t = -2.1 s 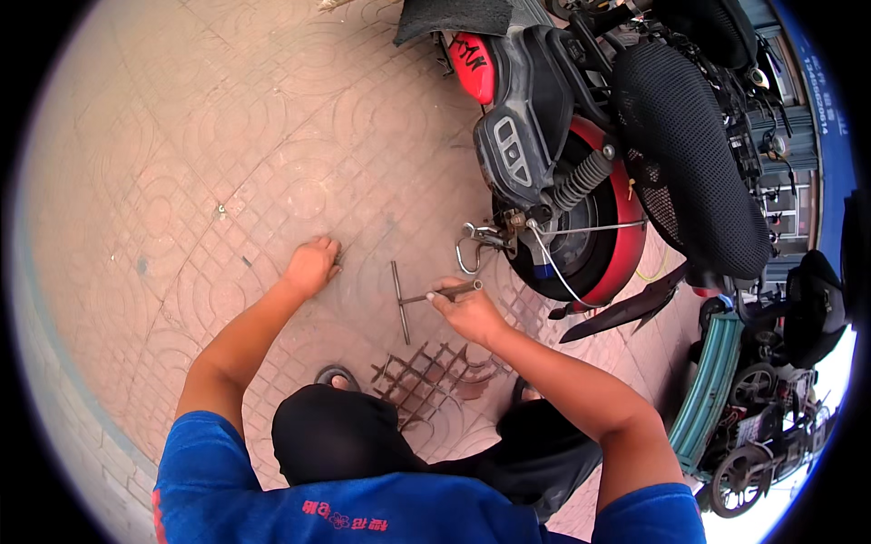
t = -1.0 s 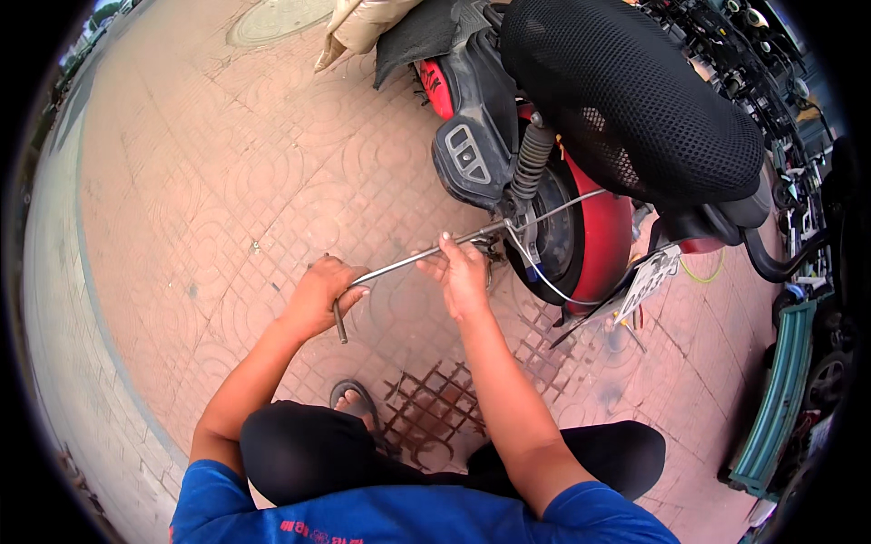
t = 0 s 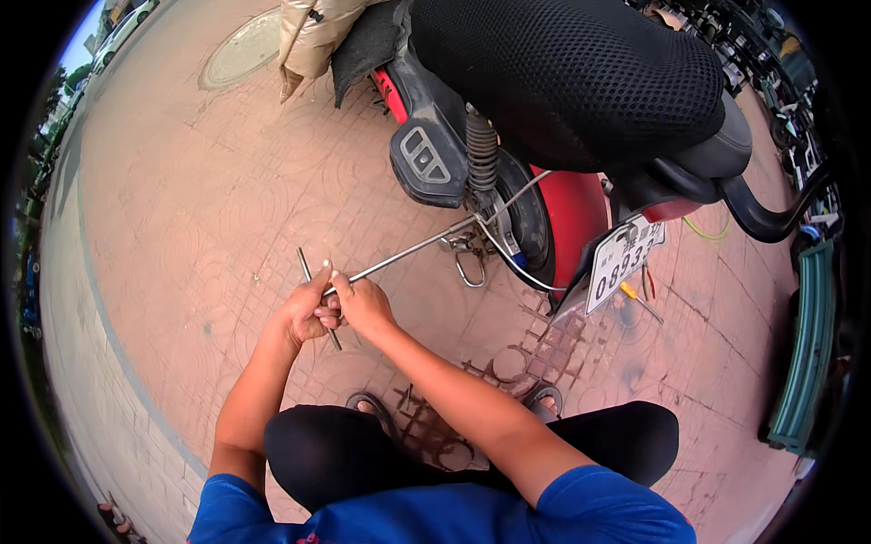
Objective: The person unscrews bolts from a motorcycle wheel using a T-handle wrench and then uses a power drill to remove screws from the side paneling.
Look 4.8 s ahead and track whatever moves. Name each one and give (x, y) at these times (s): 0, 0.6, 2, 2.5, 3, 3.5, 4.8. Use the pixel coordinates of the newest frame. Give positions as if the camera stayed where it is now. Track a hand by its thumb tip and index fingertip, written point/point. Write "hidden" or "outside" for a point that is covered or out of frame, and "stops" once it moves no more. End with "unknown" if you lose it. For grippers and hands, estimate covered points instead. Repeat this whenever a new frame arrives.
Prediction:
metal T-handle wrench: (395, 258) (397, 250) (380, 256) (384, 255) (377, 257) (382, 258) (390, 250)
left hand: (327, 268)/(339, 292) (307, 280)/(327, 292) (302, 292)/(307, 292) (315, 287)/(316, 282) (299, 278)/(322, 303) (296, 295)/(297, 282) (337, 282)/(338, 283)
right hand: (335, 273)/(343, 304) (357, 256)/(345, 259) (377, 251)/(363, 251) (380, 247)/(368, 248) (386, 243)/(375, 246) (396, 244)/(385, 244) (365, 243)/(357, 254)

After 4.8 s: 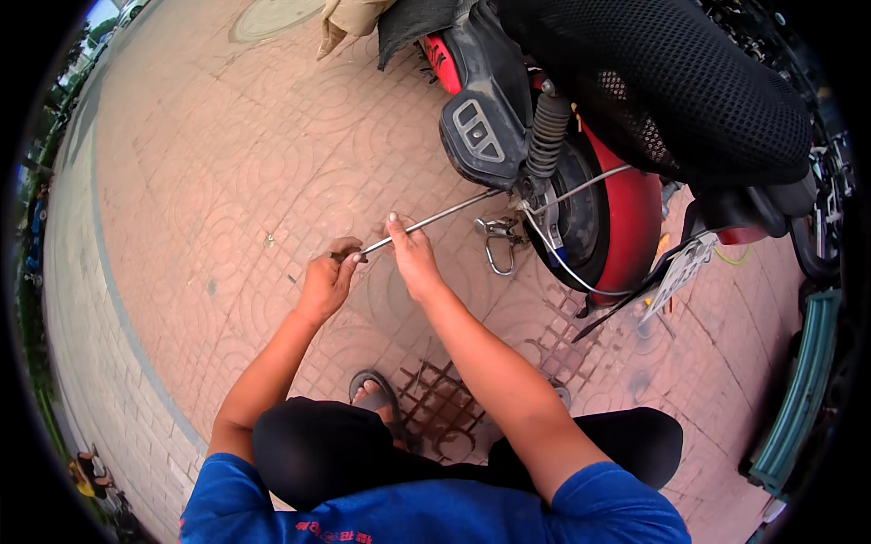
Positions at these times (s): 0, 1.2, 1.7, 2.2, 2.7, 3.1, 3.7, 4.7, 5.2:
metal T-handle wrench: (419, 226) (418, 236) (423, 232) (426, 232) (429, 245) (425, 227) (418, 218) (407, 214) (409, 217)
left hand: (358, 254)/(359, 255) (364, 270)/(362, 265) (354, 260)/(349, 259) (361, 272)/(365, 272) (374, 295)/(375, 289) (355, 273)/(363, 254) (343, 263)/(340, 226) (329, 224)/(330, 220) (336, 232)/(354, 250)
right hand: (394, 215)/(383, 226) (394, 225)/(388, 228) (404, 229)/(400, 233) (406, 233)/(400, 232) (413, 246)/(408, 248) (410, 226)/(403, 225) (412, 209)/(401, 216) (418, 198)/(406, 205) (424, 197)/(412, 205)

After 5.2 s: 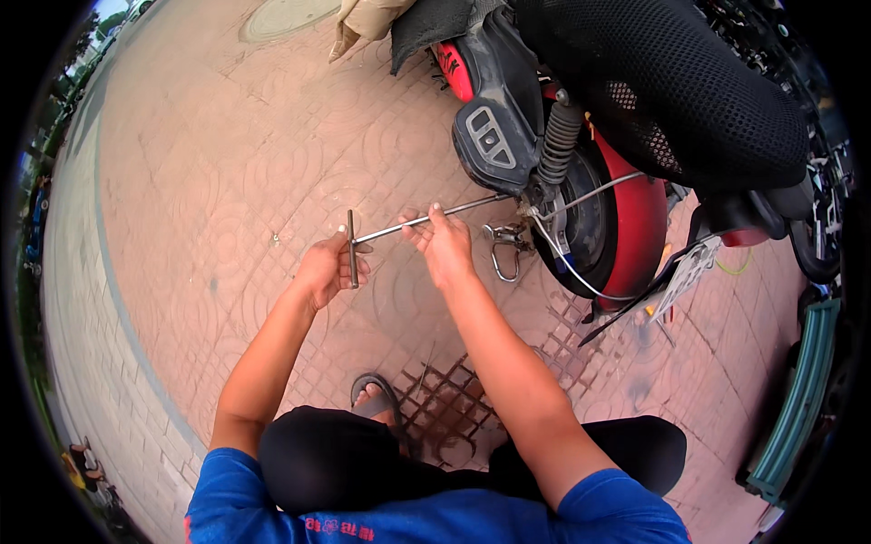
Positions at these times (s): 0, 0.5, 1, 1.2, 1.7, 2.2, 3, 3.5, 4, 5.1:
metal T-handle wrench: (421, 220) (422, 213) (425, 215) (425, 218) (420, 222) (414, 222) (419, 218) (425, 229) (430, 244) (340, 318)
left hand: (347, 233)/(364, 252) (340, 235)/(343, 240) (358, 238)/(356, 240) (344, 241)/(347, 245) (343, 236)/(353, 244) (343, 235)/(359, 238) (350, 252)/(332, 218) (333, 248)/(329, 230) (371, 273)/(379, 266) (297, 360)/(303, 357)
right hand: (436, 201)/(423, 209) (444, 198)/(430, 204) (443, 202)/(431, 208) (449, 200)/(436, 204) (442, 207)/(434, 212) (441, 205)/(434, 204) (441, 195)/(436, 203) (449, 210)/(440, 209) (452, 220)/(446, 221) (413, 254)/(407, 260)

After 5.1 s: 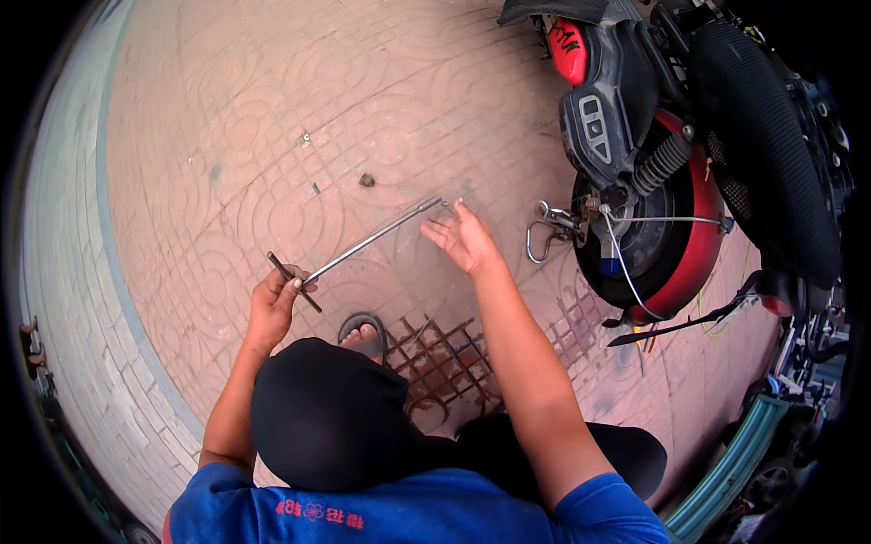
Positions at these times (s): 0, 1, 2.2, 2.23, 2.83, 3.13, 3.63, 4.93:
metal T-handle wrench: (362, 245) (506, 219) (490, 213) (488, 209) (497, 203) (497, 208) (500, 205) (519, 213)
left hand: (299, 280)/(306, 278) (443, 224)/(448, 222) (444, 195)/(452, 209) (438, 193)/(442, 196) (426, 195)/(422, 205) (406, 182)/(404, 180) (557, 185)/(555, 178) (579, 210)/(582, 211)
right hand: (455, 202)/(443, 205) (555, 203)/(541, 200) (465, 206)/(453, 216) (464, 205)/(452, 213) (498, 199)/(490, 196) (498, 196)/(491, 201) (488, 190)/(480, 193) (499, 209)/(490, 204)

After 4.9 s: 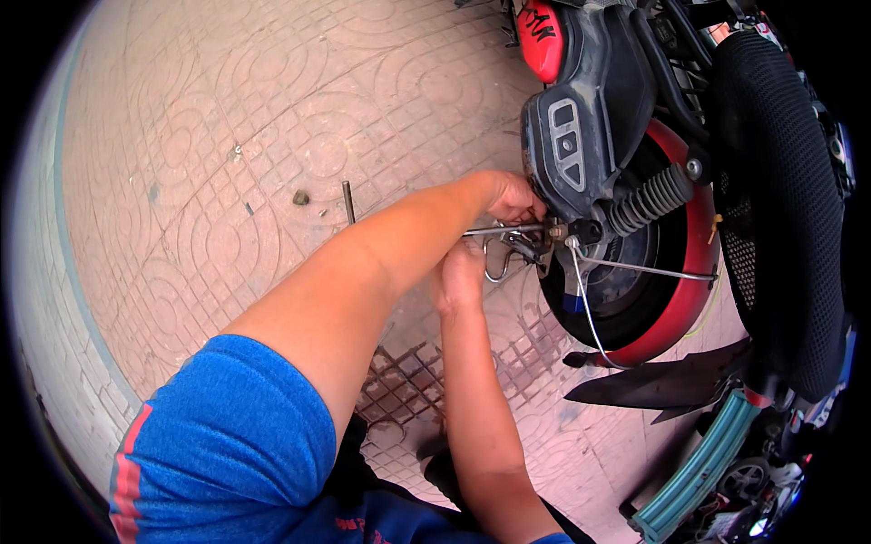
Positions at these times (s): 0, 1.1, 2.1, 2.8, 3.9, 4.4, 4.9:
metal T-handle wrench: (471, 233) (432, 298) (430, 321) (430, 322) (417, 313) stops
left hand: (543, 223)/(547, 224) (551, 217)/(549, 217) (536, 220)/(547, 217) (516, 218)/(523, 219) (542, 219)/(543, 215) (532, 215)/(534, 219) (525, 208)/(525, 205)
right hand: (447, 229)/(437, 223) (413, 299)/(403, 305) (417, 317)/(410, 319) (425, 317)/(420, 319) (432, 317)/(428, 315) (431, 321)/(425, 320) (429, 323)/(424, 322)

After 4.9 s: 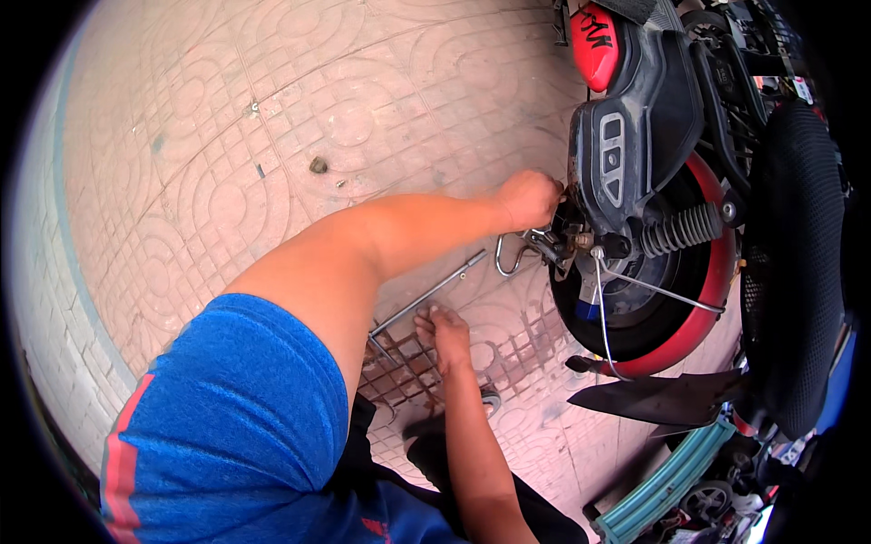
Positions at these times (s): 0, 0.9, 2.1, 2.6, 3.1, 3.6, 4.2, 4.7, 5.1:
left hand: (549, 208)/(549, 204) (544, 206)/(539, 200) (546, 216)/(551, 210) (564, 216)/(554, 217) (564, 211)/(566, 212) (552, 210)/(560, 202) (558, 206)/(559, 201) (544, 192)/(545, 192) (550, 194)/(548, 193)
right hand: (434, 308)/(428, 305) (433, 306)/(427, 304) (447, 295)/(442, 291) (444, 293)/(438, 290) (442, 296)/(437, 293) (433, 307)/(427, 304) (440, 310)/(434, 310) (428, 312)/(422, 308) (436, 316)/(430, 314)

